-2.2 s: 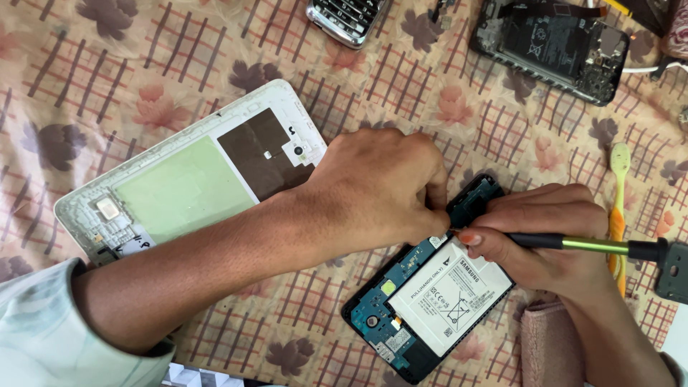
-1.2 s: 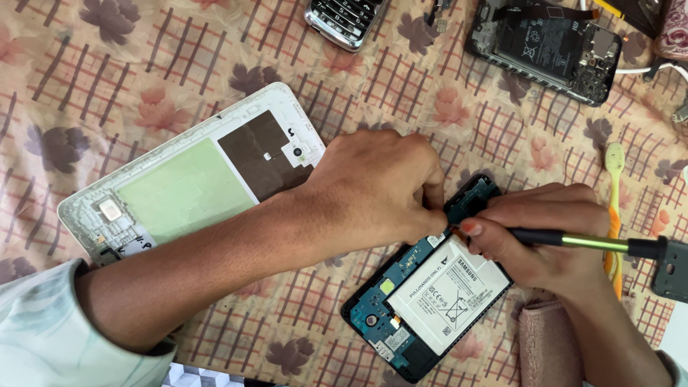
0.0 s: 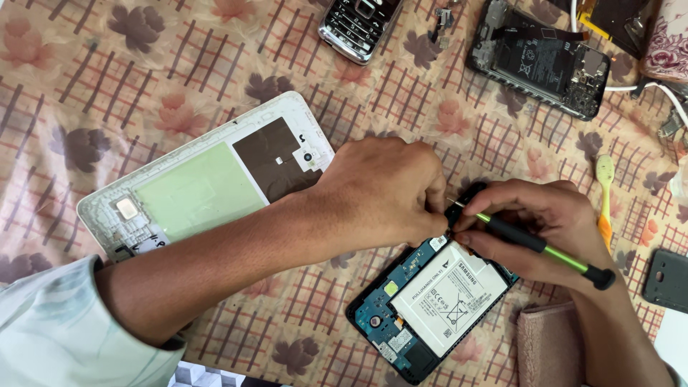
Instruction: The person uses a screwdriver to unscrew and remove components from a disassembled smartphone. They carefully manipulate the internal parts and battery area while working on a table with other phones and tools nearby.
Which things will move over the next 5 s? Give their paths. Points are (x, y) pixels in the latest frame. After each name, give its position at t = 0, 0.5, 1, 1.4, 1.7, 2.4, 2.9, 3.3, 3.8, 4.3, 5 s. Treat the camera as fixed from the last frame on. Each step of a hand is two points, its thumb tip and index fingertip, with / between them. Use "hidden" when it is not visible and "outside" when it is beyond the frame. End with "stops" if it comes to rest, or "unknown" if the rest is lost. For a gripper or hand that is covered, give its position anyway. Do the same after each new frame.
green and black screwdriver: (533, 243) (527, 248) (523, 251) (519, 251) (526, 250) (562, 230) (551, 229) (551, 237) stops
right hand: (470, 239)/(468, 210) (468, 238)/(467, 210) (463, 236)/(462, 210) (459, 232)/(462, 209) (461, 234)/(464, 211) (511, 233)/(497, 214) (487, 242)/(479, 230) (487, 241)/(477, 226) stops

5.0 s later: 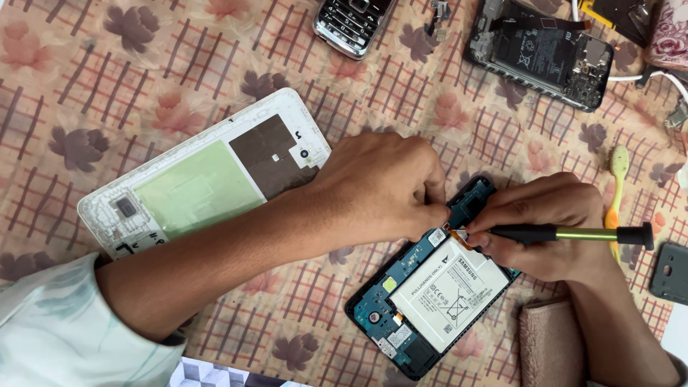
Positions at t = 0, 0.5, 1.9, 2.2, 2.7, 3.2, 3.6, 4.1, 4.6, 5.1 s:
green and black screwdriver: (554, 232) (555, 230) (563, 222) (556, 224) (551, 229) (553, 219) (556, 219) (550, 224) (548, 219) (537, 233)
left hand: (436, 214)/(425, 214) (436, 228)/(422, 218) (445, 232)/(423, 214) (445, 232)/(423, 216) (439, 230)/(422, 217) (433, 227)/(428, 215) (423, 237)/(423, 214) (424, 234)/(423, 217) (423, 231)/(421, 216) (423, 243)/(427, 215)
right hand: (487, 234)/(477, 221) (484, 233)/(476, 221) (483, 229)/(480, 213) (479, 230)/(477, 217) (475, 232)/(472, 217) (478, 232)/(470, 216) (479, 235)/(472, 220) (479, 235)/(470, 223) (480, 218)/(474, 214) (462, 236)/(465, 216)

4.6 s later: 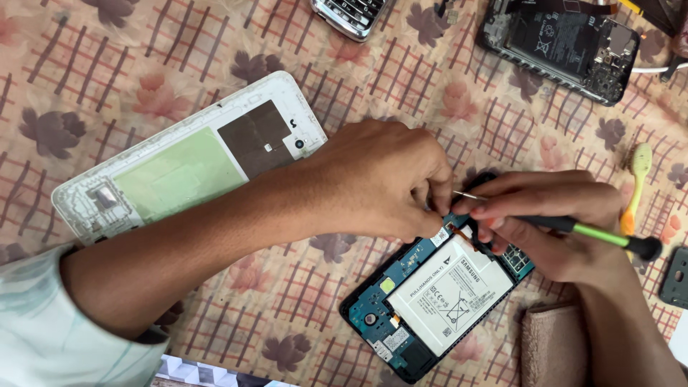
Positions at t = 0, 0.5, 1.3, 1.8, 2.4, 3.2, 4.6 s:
green and black screwdriver: (561, 223) (549, 237) (555, 232) (553, 234) (553, 234) (558, 233) (526, 274)
left hand: (427, 232)/(426, 215) (428, 244)/(433, 214) (430, 240)/(421, 223) (428, 239)/(424, 223) (428, 239)/(423, 225) (430, 238)/(422, 229) (423, 235)/(422, 219)
right hand: (488, 219)/(482, 214) (468, 237)/(472, 216) (470, 234)/(479, 215) (469, 232)/(477, 215) (471, 231)/(485, 217) (480, 228)/(491, 221) (464, 223)/(486, 231)

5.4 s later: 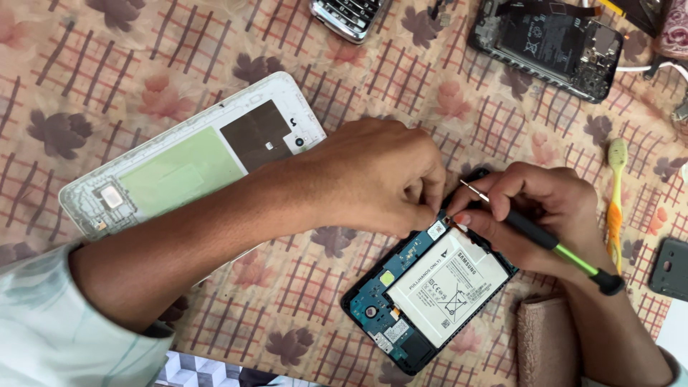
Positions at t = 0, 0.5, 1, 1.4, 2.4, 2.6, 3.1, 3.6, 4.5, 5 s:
green and black screwdriver: (542, 236) (555, 236) (549, 241) (544, 238) (586, 206) (579, 222) (557, 231) (549, 232) (545, 241) (550, 248)
left hand: (418, 222)/(417, 212) (424, 220)/(420, 209) (419, 218)/(419, 208) (424, 214)/(422, 207) (438, 219)/(416, 207) (441, 216)/(423, 207) (439, 217)/(423, 207) (433, 218)/(420, 208) (434, 220)/(419, 208) (434, 213)/(419, 203)
right hand: (468, 214)/(495, 215) (475, 237)/(504, 216) (473, 238)/(502, 227) (465, 226)/(494, 216) (542, 208)/(511, 207) (530, 213)/(503, 227) (492, 228)/(506, 230) (469, 243)/(473, 230) (458, 242)/(463, 231) (515, 225)/(501, 206)

